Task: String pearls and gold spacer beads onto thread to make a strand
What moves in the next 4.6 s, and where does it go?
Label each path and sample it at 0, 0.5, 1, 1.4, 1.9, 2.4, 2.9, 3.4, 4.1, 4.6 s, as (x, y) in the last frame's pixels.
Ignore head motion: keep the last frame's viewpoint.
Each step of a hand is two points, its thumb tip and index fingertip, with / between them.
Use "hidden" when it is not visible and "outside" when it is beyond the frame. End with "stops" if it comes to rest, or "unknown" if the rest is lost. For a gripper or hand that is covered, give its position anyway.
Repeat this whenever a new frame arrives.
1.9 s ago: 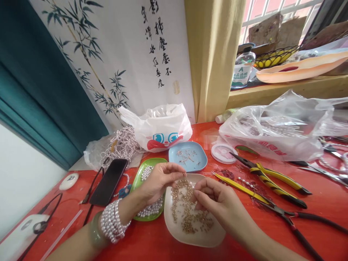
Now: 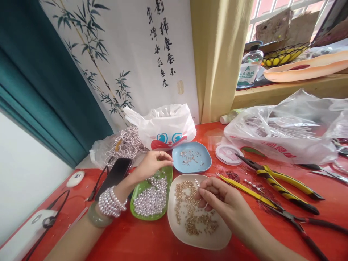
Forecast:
short pearl and gold bead strand: (197, 184) (195, 188) (195, 188) (196, 189) (194, 188) (195, 188) (195, 188) (195, 186) (204, 176) (209, 173)
white pearl bead: hidden (189, 175) (188, 176) (188, 178) (188, 179) (189, 182) (191, 182) (193, 184) (202, 173) (207, 170)
left hand: (173, 165)/(174, 164) (188, 176)/(187, 173) (189, 178)/(186, 174) (188, 179)/(187, 176) (189, 181)/(188, 178) (189, 182)/(188, 180) (191, 180)/(190, 182) (193, 187)/(194, 179) (184, 185)/(185, 190) (181, 192)/(182, 196)
right hand: (199, 190)/(201, 195) (202, 198)/(203, 201) (201, 197)/(202, 200) (202, 198)/(202, 201) (200, 197)/(201, 201) (201, 197)/(201, 199) (197, 194)/(194, 191) (199, 192)/(192, 189) (204, 181)/(205, 183) (209, 178)/(207, 185)

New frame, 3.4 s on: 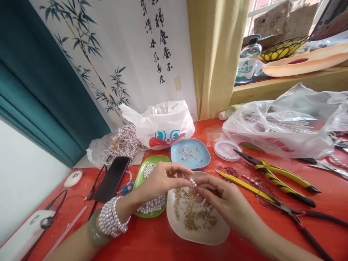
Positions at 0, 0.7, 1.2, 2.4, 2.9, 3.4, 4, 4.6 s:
short pearl and gold bead strand: (194, 183) (202, 172) (207, 169) (194, 181) stops
white pearl bead: (192, 181) (201, 169) (206, 166) hidden hidden hidden hidden hidden
left hand: (192, 183)/(193, 175) (183, 182)/(184, 186) (180, 189)/(181, 193) (185, 169)/(184, 168) stops
right hand: (198, 188)/(191, 186) (203, 177)/(204, 180) (208, 174)/(206, 181) (198, 186)/(199, 192) stops

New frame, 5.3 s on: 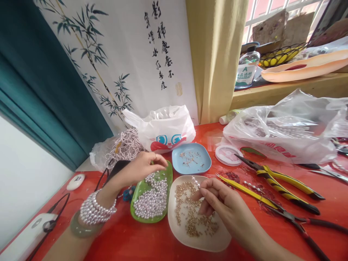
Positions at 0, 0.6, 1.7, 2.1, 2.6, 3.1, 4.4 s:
white pearl bead: hidden hidden (182, 173) (182, 173) (183, 174) (185, 176) (189, 180)
left hand: (165, 167)/(169, 167) (156, 169)/(158, 169) (182, 173)/(180, 170) (183, 174)/(181, 171) (184, 176)/(183, 172) (186, 176)/(184, 174) (188, 178)/(189, 179)

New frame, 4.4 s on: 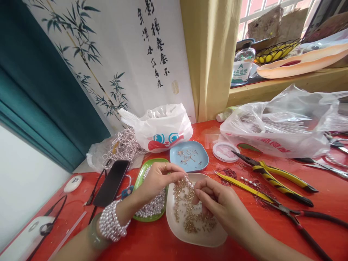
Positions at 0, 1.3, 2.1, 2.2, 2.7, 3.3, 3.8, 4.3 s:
short pearl and gold bead strand: (189, 182) hidden hidden hidden (232, 174) stops
thin beading wire with beads: hidden hidden hidden (208, 165) (197, 182) (196, 191) stops
left hand: (186, 176)/(186, 177) (194, 210)/(198, 206) (188, 197)/(193, 201) (186, 194)/(192, 199) (192, 201)/(193, 206) (191, 186)/(190, 186) stops
right hand: (197, 192)/(197, 197) (226, 150)/(222, 156) (219, 155)/(218, 162) (213, 162)/(212, 168) (200, 181)/(201, 185) (197, 192)/(201, 203) (201, 202)/(203, 212) (200, 200)/(201, 210)

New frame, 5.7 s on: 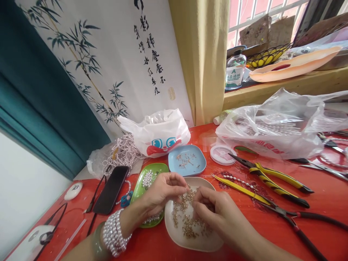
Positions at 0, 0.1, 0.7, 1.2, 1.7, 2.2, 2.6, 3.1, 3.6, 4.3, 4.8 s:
white pearl bead: hidden hidden hidden hidden hidden (183, 182) (183, 183) (184, 185) (184, 186) (185, 186) (186, 189)
left hand: (190, 191)/(185, 187) (190, 192)/(185, 187) (190, 194)/(186, 189) (156, 168)/(159, 169) (157, 173)/(158, 172) (183, 184)/(182, 182) (184, 184)/(182, 181) (185, 187)/(183, 184) (184, 187)/(184, 184) (185, 186)/(183, 185) (186, 192)/(185, 187)
right hand: (200, 207)/(200, 215) (200, 206)/(200, 215) (199, 205)/(199, 213) (194, 195)/(192, 201) (193, 197)/(191, 202) (193, 198)/(192, 209) (195, 200)/(194, 207) (197, 201)/(194, 208) (196, 199)/(191, 206) (195, 198)/(193, 206) (193, 197)/(191, 205)

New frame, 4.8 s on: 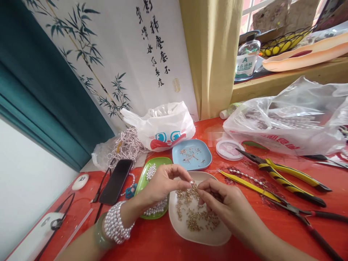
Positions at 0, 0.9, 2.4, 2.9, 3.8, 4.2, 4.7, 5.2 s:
thin beading wire with beads: (195, 186) (202, 178) (198, 187) stops
white pearl bead: (192, 183) (202, 177) hidden hidden hidden hidden hidden hidden
left hand: (192, 186)/(191, 182) (187, 185)/(190, 189) (192, 181)/(192, 182) (191, 179)/(189, 176) (192, 180)/(189, 180) stops
right hand: (199, 191)/(197, 199) (203, 180)/(201, 187) (205, 195)/(202, 202) stops

